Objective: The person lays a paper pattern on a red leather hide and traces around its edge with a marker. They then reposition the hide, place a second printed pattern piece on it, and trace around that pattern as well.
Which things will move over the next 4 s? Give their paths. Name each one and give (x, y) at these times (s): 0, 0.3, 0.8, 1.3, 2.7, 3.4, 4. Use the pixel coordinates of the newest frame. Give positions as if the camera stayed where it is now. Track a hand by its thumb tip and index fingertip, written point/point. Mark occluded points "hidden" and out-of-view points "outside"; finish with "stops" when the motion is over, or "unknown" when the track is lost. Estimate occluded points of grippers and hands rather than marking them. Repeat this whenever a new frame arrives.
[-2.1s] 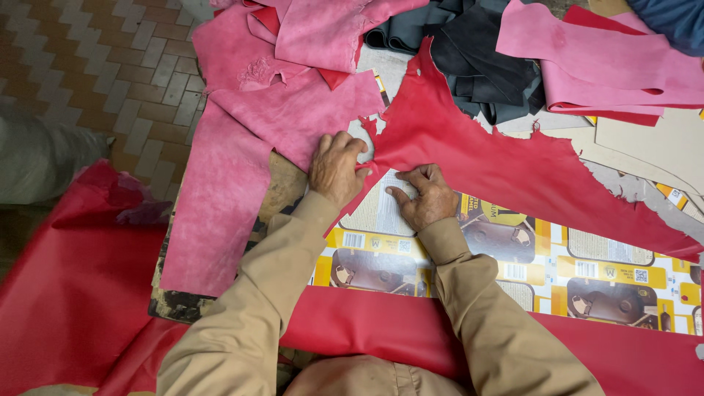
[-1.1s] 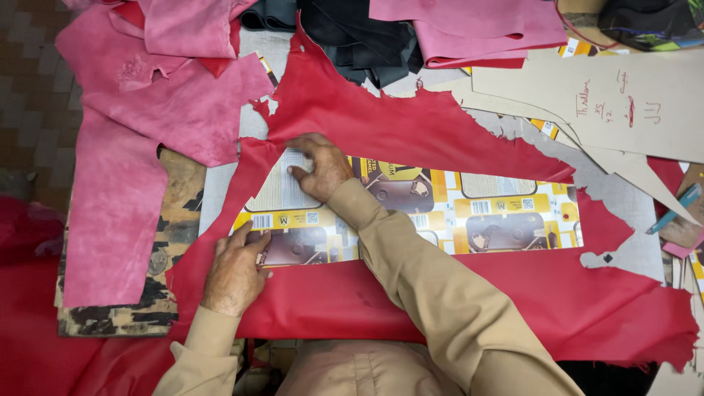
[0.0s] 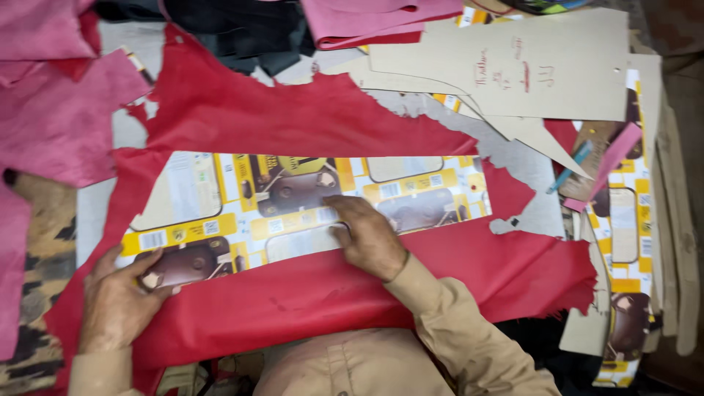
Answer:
teal-handled cutting knife: (570, 167) (570, 167) (570, 167) (570, 167) (570, 167) (587, 177) (441, 256)
left hand: (178, 290)/(159, 248) (180, 289)/(161, 248) (183, 286)/(164, 244) (184, 289)/(156, 248) (175, 274)/(166, 241) (208, 271)/(190, 209) (230, 277)/(180, 226)
right hand: (335, 232)/(327, 202) (483, 190)/(507, 171) (492, 164)/(497, 163) (471, 231)/(507, 183) (559, 192)/(563, 187) (594, 175)/(599, 175) (445, 226)/(437, 233)

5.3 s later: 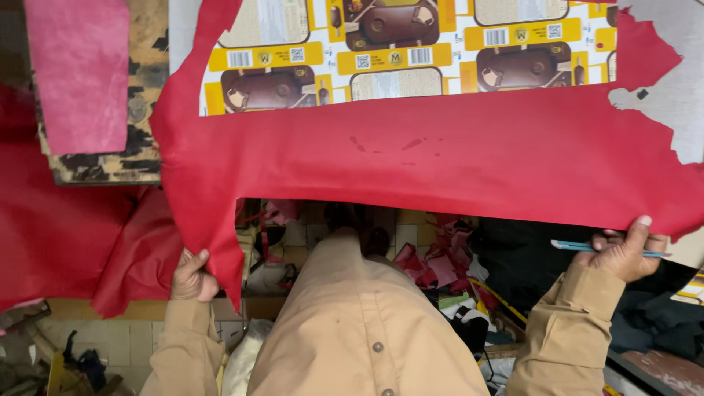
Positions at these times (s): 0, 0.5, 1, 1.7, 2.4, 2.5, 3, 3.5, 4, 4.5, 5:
red leather hide: (407, 148) (406, 145) (409, 137) outside stops
teal-handled cutting knife: (608, 250) (588, 246) (572, 244) (373, 120) outside outside (178, 40) (181, 32) outside outside outside
left hand: (209, 245)/(212, 215) (189, 259)/(127, 228) (198, 262)/(138, 239) (245, 105)/(217, 62) (294, 81)/(258, 24) (296, 80)/(258, 27) (313, 92)/(279, 64) (316, 95)/(287, 61) (310, 92)/(281, 49) stops

